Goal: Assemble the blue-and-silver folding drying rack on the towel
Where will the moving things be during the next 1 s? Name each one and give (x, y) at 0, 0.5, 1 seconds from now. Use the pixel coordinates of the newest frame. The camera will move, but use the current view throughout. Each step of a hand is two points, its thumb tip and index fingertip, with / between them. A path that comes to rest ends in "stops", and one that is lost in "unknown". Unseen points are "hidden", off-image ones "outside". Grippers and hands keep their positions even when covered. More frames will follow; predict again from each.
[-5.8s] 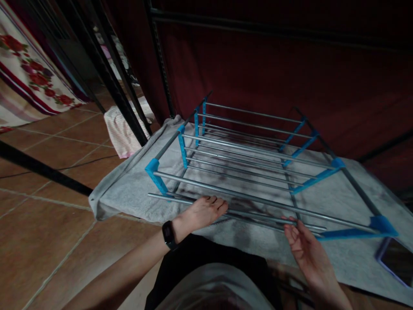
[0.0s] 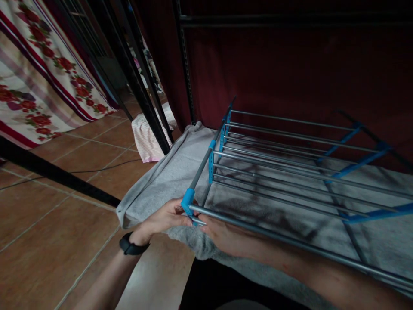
silver metal rod: (266, 241) (270, 242) (275, 244)
left hand: (194, 225)/(196, 215) (197, 218)/(194, 215) (195, 216)/(194, 213)

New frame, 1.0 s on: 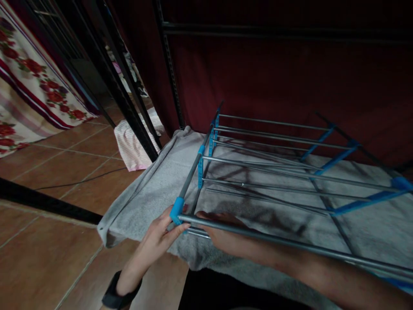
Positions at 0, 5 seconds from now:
silver metal rod: (268, 245) (291, 241)
blue-and-silver drying rack: (261, 183) (276, 176)
left hand: (187, 226)/(185, 223) (335, 259)/(328, 248)
right hand: (200, 227)/(194, 224) outside/(384, 262)

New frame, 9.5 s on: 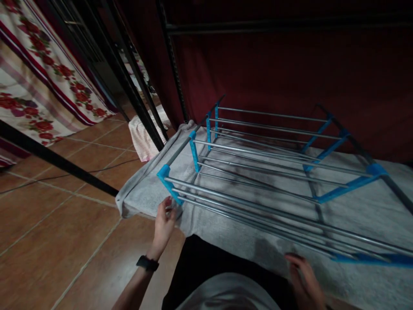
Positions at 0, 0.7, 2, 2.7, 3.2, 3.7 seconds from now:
left hand: (176, 210)/(173, 201) (183, 209)/(183, 207) stops
right hand: (281, 266)/(272, 255) (233, 226)/(225, 218) (233, 226)/(224, 219) (234, 227)/(224, 219) (242, 235)/(234, 223) (355, 269)/(361, 260)

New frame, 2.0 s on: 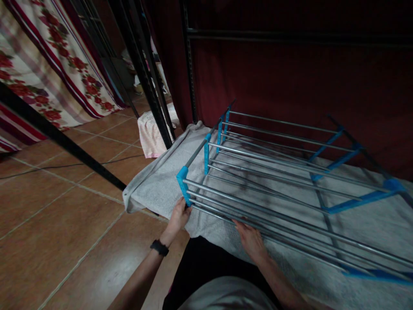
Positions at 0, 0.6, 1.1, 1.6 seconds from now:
right hand: (240, 229)/(231, 221) (240, 229)/(230, 221) (249, 238)/(241, 225) (365, 283)/(370, 274)

